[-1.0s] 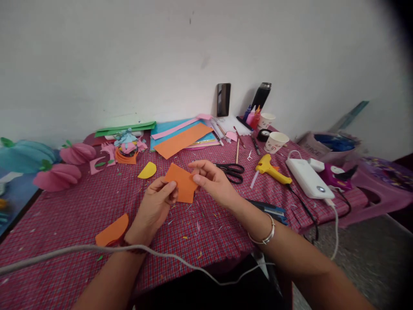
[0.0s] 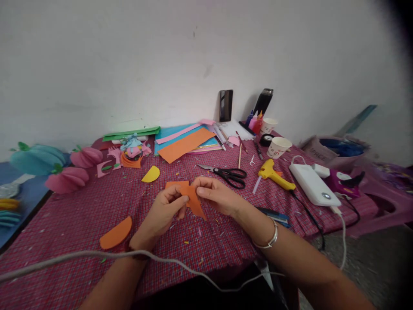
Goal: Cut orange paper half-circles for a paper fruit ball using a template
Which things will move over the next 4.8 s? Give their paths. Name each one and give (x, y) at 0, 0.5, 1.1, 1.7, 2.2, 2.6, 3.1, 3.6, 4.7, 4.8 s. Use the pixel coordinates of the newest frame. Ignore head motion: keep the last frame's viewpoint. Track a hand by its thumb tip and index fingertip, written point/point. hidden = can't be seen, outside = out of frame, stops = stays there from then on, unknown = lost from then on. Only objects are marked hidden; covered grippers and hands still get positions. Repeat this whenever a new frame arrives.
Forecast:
folded orange paper stack: (193, 199) (189, 193) (189, 188) (185, 195) (180, 198) (186, 195) (186, 185) (186, 192) (168, 180) (167, 179)
left hand: (191, 196)/(189, 198) (186, 192)/(187, 192) (170, 181)/(178, 175) (172, 182)/(174, 190) (179, 187)/(180, 190) (177, 191)/(177, 174) (179, 187)/(178, 191) (173, 198)/(173, 195) (161, 182)/(156, 181) (159, 183)/(154, 181)
right hand: (196, 192)/(196, 195) (195, 188)/(198, 193) (194, 182)/(197, 189) (200, 176)/(201, 183) (183, 201)/(178, 191) (190, 195)/(180, 186) (193, 186)/(198, 190) (193, 192)/(196, 194) (190, 201)/(185, 202) (190, 202)/(184, 203)

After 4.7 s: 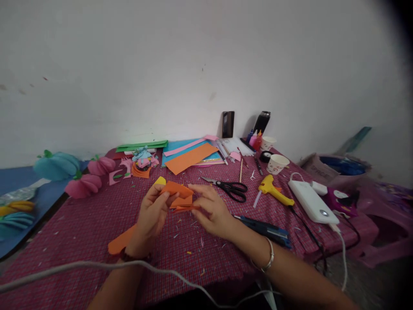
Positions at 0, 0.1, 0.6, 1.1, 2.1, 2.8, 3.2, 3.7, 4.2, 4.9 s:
folded orange paper stack: (177, 189) (176, 188) (174, 188) (177, 187) (189, 201) (189, 198) (210, 182) (206, 186) (198, 203) (184, 211)
left hand: (171, 191)/(165, 190) (169, 191)/(164, 190) (169, 192)/(164, 190) (172, 192)/(167, 190) (185, 199)/(180, 195) (184, 198)/(184, 199) (185, 203)/(186, 192) (180, 202)/(185, 192) (187, 203)/(201, 201) (181, 221)/(187, 209)
right hand: (195, 210)/(191, 210) (195, 211)/(190, 211) (193, 212)/(189, 213) (193, 208)/(191, 209) (194, 203)/(194, 204) (191, 202)/(194, 187) (207, 183)/(205, 180) (203, 188)/(202, 185) (199, 191)/(193, 200) (192, 216)/(189, 209)

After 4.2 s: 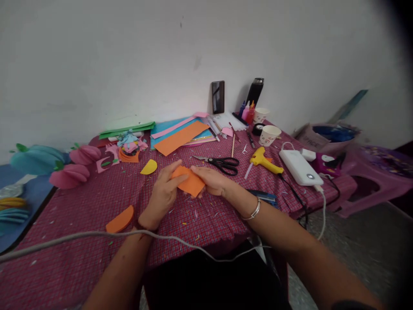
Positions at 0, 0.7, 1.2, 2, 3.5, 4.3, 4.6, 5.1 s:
folded orange paper stack: (189, 181) (177, 190) (180, 181) (178, 182) (181, 183) (174, 195) (176, 191) (177, 177)
left hand: (178, 182)/(191, 179) (174, 199)/(179, 188) (167, 175)/(171, 174) (176, 185)/(174, 187) (181, 191)/(180, 190) (167, 201)/(167, 203) (171, 201)/(173, 200) (162, 181)/(166, 190)
right hand: (189, 169)/(184, 179) (184, 194)/(181, 188) (181, 187)/(180, 186) (181, 187)/(179, 183) (181, 183)/(178, 182) (185, 194)/(186, 194) (185, 193)/(187, 194) (181, 185)/(185, 184)

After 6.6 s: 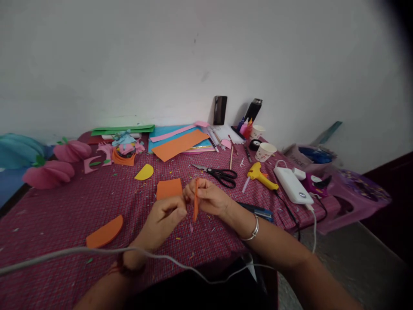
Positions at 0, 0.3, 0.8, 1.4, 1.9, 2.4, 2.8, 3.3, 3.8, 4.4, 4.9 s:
folded orange paper stack: (196, 201) (191, 201) (188, 202) (187, 195) (190, 180) (196, 174) (198, 175) (199, 173) stops
yellow half-circle template: (145, 172) (145, 172) (145, 172) (145, 172) (145, 172) (152, 171) (184, 172) (182, 175) (197, 182) (192, 180) (193, 181)
left hand: (186, 207)/(181, 223) (189, 215)/(178, 217) (185, 204)/(179, 206) (182, 193)/(180, 197) unknown
right hand: (199, 193)/(196, 196) (192, 197)/(188, 196) (188, 201)/(184, 198) (181, 195)/(183, 192) (189, 184)/(189, 181) (195, 176)/(195, 175) (197, 173)/(196, 172) (198, 173)/(199, 173) (194, 176)/(195, 174) stops

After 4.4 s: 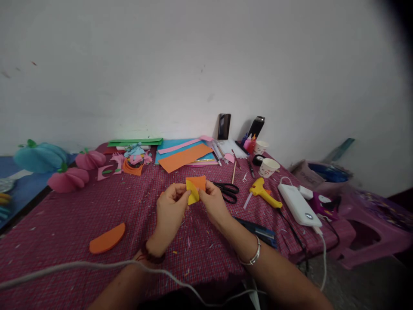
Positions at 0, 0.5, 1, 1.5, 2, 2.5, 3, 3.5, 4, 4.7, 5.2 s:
folded orange paper stack: (197, 183) (197, 184) (197, 185) (197, 186) (192, 192) (193, 189) (193, 189) (193, 187) (195, 183) (196, 184) (193, 185)
left hand: (190, 192)/(189, 189) (190, 193)/(189, 191) (191, 192)/(189, 191) (190, 194)/(186, 198) (189, 198)/(185, 199) (193, 197)/(186, 203) (193, 196)/(186, 203) (193, 198)/(187, 204) (185, 189)/(185, 192) (185, 190)/(185, 193) (184, 190)/(182, 194)
right hand: (194, 189)/(193, 185) (193, 189)/(193, 188) (193, 189)/(194, 188) (191, 191)/(193, 191) (192, 189)/(194, 192) (193, 190)/(198, 195) (193, 190)/(198, 195) (195, 190)/(201, 196) (195, 192)/(202, 198) (194, 192)/(201, 199) (194, 193)/(196, 200)

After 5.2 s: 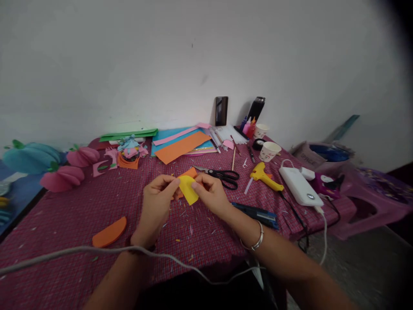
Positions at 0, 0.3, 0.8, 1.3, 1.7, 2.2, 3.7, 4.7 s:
folded orange paper stack: (190, 176) (190, 176) (188, 178) (192, 183) (194, 187) (186, 187) (197, 193) (204, 175)
yellow half-circle template: (188, 189) (188, 189) (187, 189) (189, 191) (188, 194) (187, 193) (197, 195) (199, 183)
left hand: (181, 181)/(179, 185) (181, 180)/(178, 185) (181, 181)/(178, 186) (183, 183)/(179, 179) (183, 182)/(181, 179) (181, 182)/(178, 177) (199, 206)/(194, 175) (197, 194)/(193, 198)
right hand: (191, 183)/(195, 190) (190, 182)/(195, 190) (189, 183)/(196, 190) (187, 186)/(186, 181) (184, 195)/(183, 190) (188, 186)/(192, 186) (194, 188)/(190, 193) (197, 178)/(198, 177)

